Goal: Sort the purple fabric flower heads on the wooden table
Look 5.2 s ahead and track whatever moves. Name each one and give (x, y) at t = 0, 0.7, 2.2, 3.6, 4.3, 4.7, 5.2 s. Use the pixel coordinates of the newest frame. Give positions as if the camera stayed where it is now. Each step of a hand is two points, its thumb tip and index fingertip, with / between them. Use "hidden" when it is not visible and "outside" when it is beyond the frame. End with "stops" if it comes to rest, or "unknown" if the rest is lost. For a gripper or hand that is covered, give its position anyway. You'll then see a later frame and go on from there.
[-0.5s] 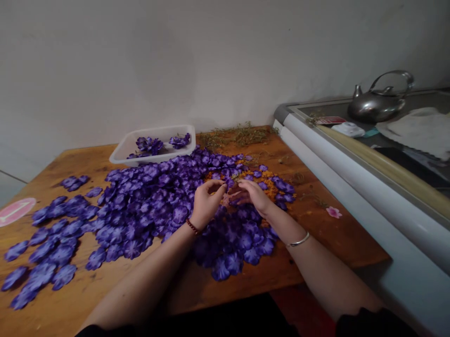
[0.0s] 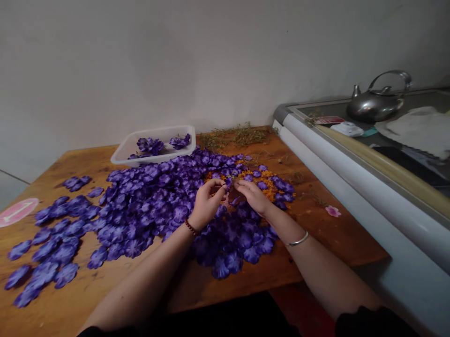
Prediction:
green stem sprig with purple fabric flowers: (231, 189) (231, 189) (244, 188) (248, 180) (242, 185) (247, 181) (242, 188)
left hand: (229, 186)/(227, 188) (229, 187)/(226, 189) (229, 183)/(227, 191) (234, 206)/(231, 206) (227, 195)/(227, 197) (235, 212)/(233, 210) (227, 191)/(223, 196)
right hand: (231, 183)/(230, 192) (230, 185)/(230, 195) (228, 195)/(235, 191) (237, 176)/(245, 177) (232, 184)/(233, 189) (234, 186)/(238, 185) (230, 198)/(232, 193)

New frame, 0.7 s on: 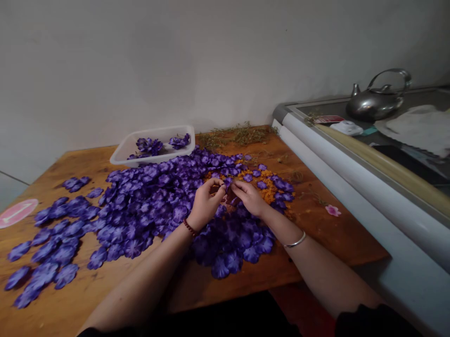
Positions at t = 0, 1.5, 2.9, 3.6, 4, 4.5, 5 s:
green stem sprig with purple fabric flowers: (231, 189) (244, 188) (247, 180) (242, 184) (247, 181) (242, 188) (243, 183)
left hand: (228, 186)/(225, 189) (228, 183)/(227, 191) (234, 205)/(231, 206) (226, 194)/(227, 196) (235, 211)/(233, 209) (226, 191)/(223, 195) (223, 219)/(224, 220)
right hand: (229, 185)/(230, 195) (227, 195)/(235, 191) (237, 175)/(245, 176) (232, 184)/(232, 189) (233, 186)/(238, 185) (229, 198)/(232, 193) (232, 190)/(234, 183)

